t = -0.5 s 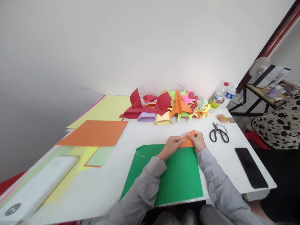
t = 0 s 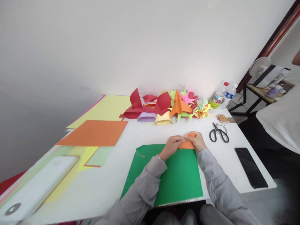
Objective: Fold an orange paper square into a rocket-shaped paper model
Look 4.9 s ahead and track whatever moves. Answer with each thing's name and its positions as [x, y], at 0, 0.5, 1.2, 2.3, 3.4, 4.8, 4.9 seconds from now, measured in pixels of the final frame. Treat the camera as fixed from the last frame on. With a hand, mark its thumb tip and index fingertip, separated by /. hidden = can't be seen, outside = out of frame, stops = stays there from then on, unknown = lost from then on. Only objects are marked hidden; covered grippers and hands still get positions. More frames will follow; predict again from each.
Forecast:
folded orange paper: [188, 142] [188, 142] [187, 143] [185, 143] [187, 140] [188, 137] [188, 136]
left hand: [186, 140]/[186, 144] [185, 139]/[186, 143] [185, 140]/[186, 142] [183, 138]/[184, 140] [184, 139]/[183, 137] [181, 135]/[178, 135] [180, 135]/[179, 134]

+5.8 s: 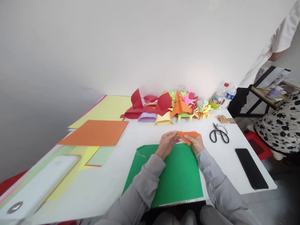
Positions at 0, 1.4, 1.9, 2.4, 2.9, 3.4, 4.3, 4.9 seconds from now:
folded orange paper: [187, 136] [184, 131] [185, 129] [183, 132] [181, 135] [180, 137] [178, 145] [179, 142]
left hand: [178, 132]/[178, 133] [180, 135]/[179, 130] [180, 135]/[179, 134] [180, 134]/[177, 137] [175, 130]/[174, 130] [176, 131]/[176, 129] [178, 139]/[181, 137] [177, 143]/[180, 136]
right hand: [184, 136]/[185, 133] [188, 132]/[190, 129] [191, 130]/[191, 127] [187, 133]/[187, 131] [181, 138]/[183, 137] [181, 137]/[182, 140] [182, 142]/[180, 137] [183, 140]/[181, 136]

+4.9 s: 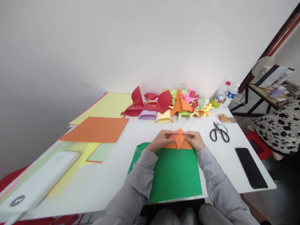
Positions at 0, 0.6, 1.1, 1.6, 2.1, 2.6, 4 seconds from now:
left hand: [177, 141]/[180, 134] [178, 137]/[179, 137] [179, 135]/[178, 134] [179, 135]/[178, 136] [182, 139]/[180, 133] [182, 136]/[182, 138] [180, 135]/[180, 134]

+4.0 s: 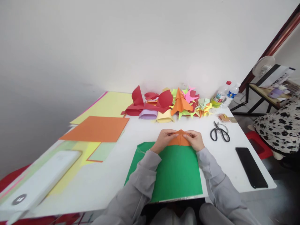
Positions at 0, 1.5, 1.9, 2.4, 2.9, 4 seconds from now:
folded orange paper: [180, 139] [185, 128] [184, 130] [185, 136] [180, 137] [177, 147]
left hand: [180, 135]/[180, 134] [183, 135]/[182, 136] [182, 137]/[180, 139] [178, 132]/[178, 133] [175, 129]/[176, 127] [179, 132]/[182, 133]
right hand: [183, 136]/[183, 133] [183, 134]/[185, 134] [188, 132]/[189, 129] [185, 136]/[185, 133] [185, 132]/[183, 131] [180, 139]/[184, 144]

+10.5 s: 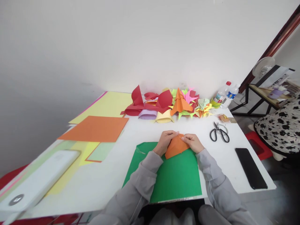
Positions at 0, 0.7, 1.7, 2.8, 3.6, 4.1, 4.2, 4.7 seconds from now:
folded orange paper: [176, 146] [176, 146] [178, 146] [178, 150] [177, 152] [177, 151] stops

